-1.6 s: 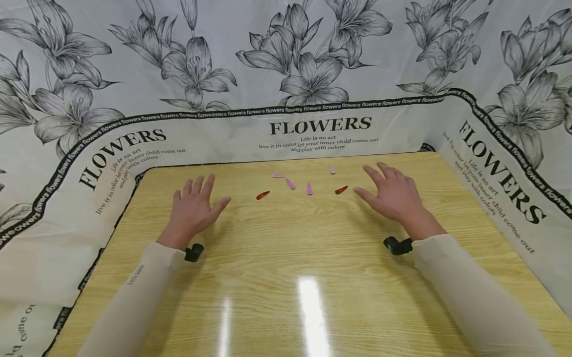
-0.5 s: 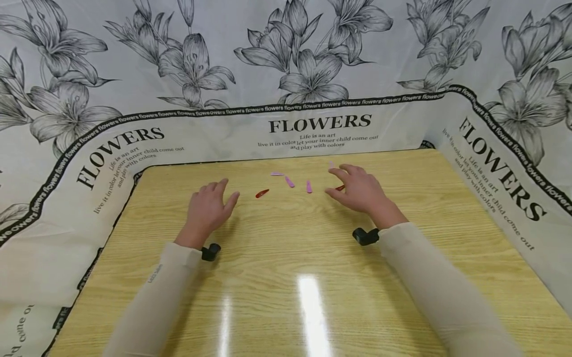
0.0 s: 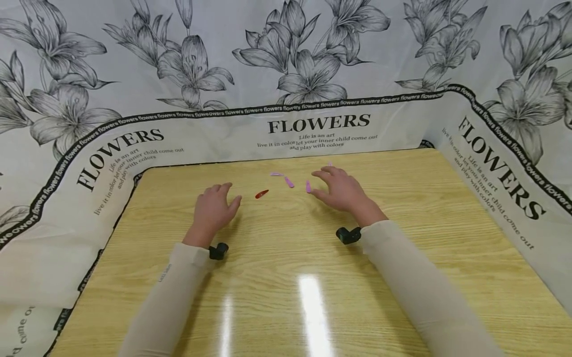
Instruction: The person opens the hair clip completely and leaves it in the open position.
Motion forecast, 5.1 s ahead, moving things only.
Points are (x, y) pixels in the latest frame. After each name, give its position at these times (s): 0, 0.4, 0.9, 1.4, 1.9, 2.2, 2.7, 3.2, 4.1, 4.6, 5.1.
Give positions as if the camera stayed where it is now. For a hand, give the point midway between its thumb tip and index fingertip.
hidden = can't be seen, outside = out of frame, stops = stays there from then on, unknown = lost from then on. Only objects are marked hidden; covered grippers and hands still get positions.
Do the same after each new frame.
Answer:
left hand: (244, 191) (251, 190) (253, 191) (254, 191) (255, 192) (255, 192) (258, 193) (263, 194) stops
right hand: (320, 182) (314, 183) (305, 184) (298, 184) (291, 185) (286, 185) (285, 184) (282, 183) (277, 187) stops

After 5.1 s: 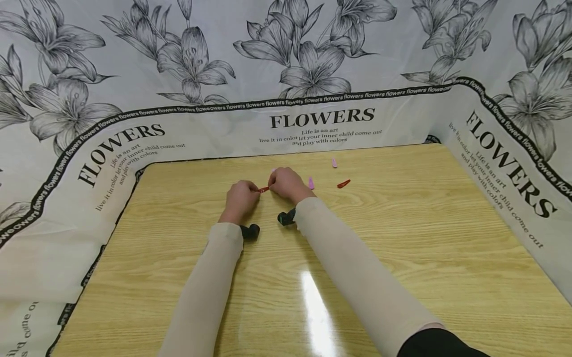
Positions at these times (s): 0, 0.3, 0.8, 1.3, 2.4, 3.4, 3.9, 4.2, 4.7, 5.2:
red snap hair clip: (263, 189) (263, 189) (264, 191) (264, 191) (267, 184) (286, 188) (289, 193) stops
left hand: (268, 192) (267, 191) (267, 192) (267, 190) (270, 184) (290, 188) (294, 193) stops
right hand: (279, 187) (280, 188) (280, 188) (280, 189) (283, 182) (301, 187) (304, 192) stops

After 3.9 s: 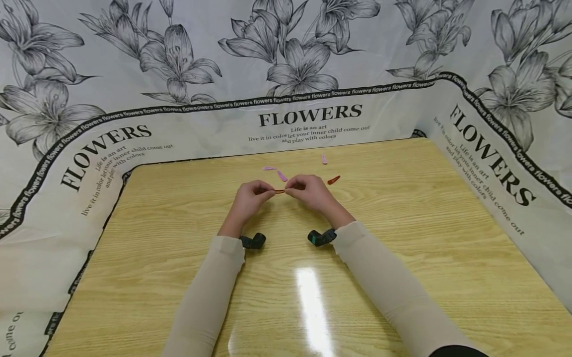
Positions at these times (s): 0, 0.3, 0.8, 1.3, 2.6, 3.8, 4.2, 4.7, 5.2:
red snap hair clip: (280, 191) (280, 193) (281, 192) (281, 191) (278, 191) (266, 183) (261, 184) (255, 189) (255, 194)
left hand: (284, 191) (284, 192) (284, 193) (284, 192) (282, 192) (269, 186) (264, 188) (259, 191) (258, 196)
right hand: (295, 190) (295, 192) (295, 191) (294, 190) (292, 191) (284, 183) (278, 184) (273, 188) (272, 194)

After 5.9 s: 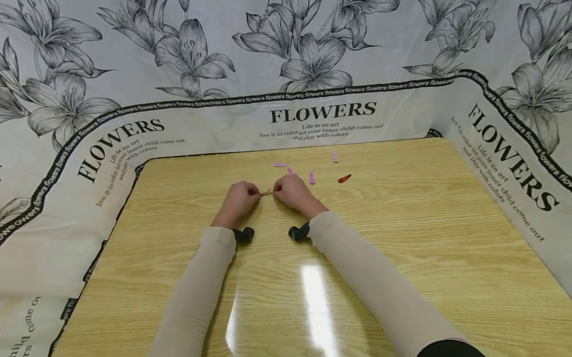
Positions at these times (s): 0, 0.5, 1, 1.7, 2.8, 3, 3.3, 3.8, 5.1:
left hand: (269, 195) (270, 196) (270, 195) (275, 190) (289, 186) (292, 185) (298, 185) (305, 186) (316, 184)
right hand: (283, 193) (284, 194) (284, 193) (289, 189) (304, 178) (307, 177) (312, 173) (315, 172) (321, 170)

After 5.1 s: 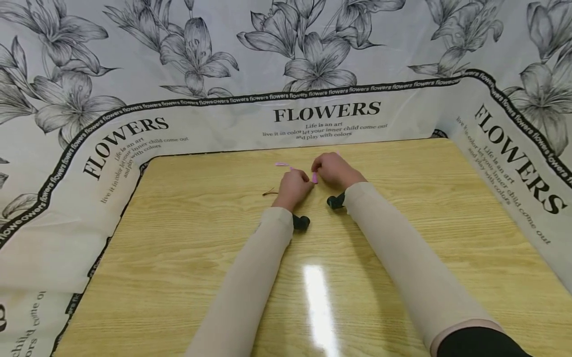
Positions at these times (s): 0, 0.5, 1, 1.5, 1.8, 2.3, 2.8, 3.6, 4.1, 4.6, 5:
pink snap hair clip: (315, 178) (314, 178) (315, 177) (314, 179) (313, 178) (309, 177) (307, 177) (305, 181) (303, 188) (304, 192) (304, 194)
left hand: (319, 183) (321, 182) (319, 182) (316, 180) (316, 177) (312, 177) (310, 177) (308, 180) (305, 187) (306, 191) (307, 193)
right hand: (325, 170) (327, 171) (327, 174) (329, 178) (328, 177) (323, 177) (321, 177) (319, 180) (317, 188) (318, 191) (319, 193)

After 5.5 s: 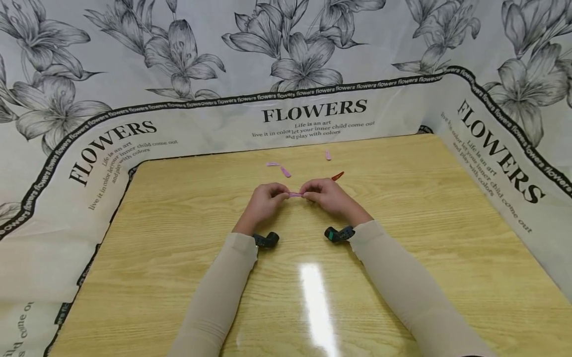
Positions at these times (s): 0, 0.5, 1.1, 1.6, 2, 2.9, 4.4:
pink snap hair clip: (295, 194) (295, 195) (295, 197) (292, 198) (292, 195) (280, 194) (272, 201)
left hand: (298, 193) (298, 194) (297, 195) (296, 195) (295, 193) (283, 193) (276, 199)
right hand: (310, 194) (310, 194) (310, 194) (306, 196) (306, 194) (295, 192) (288, 199)

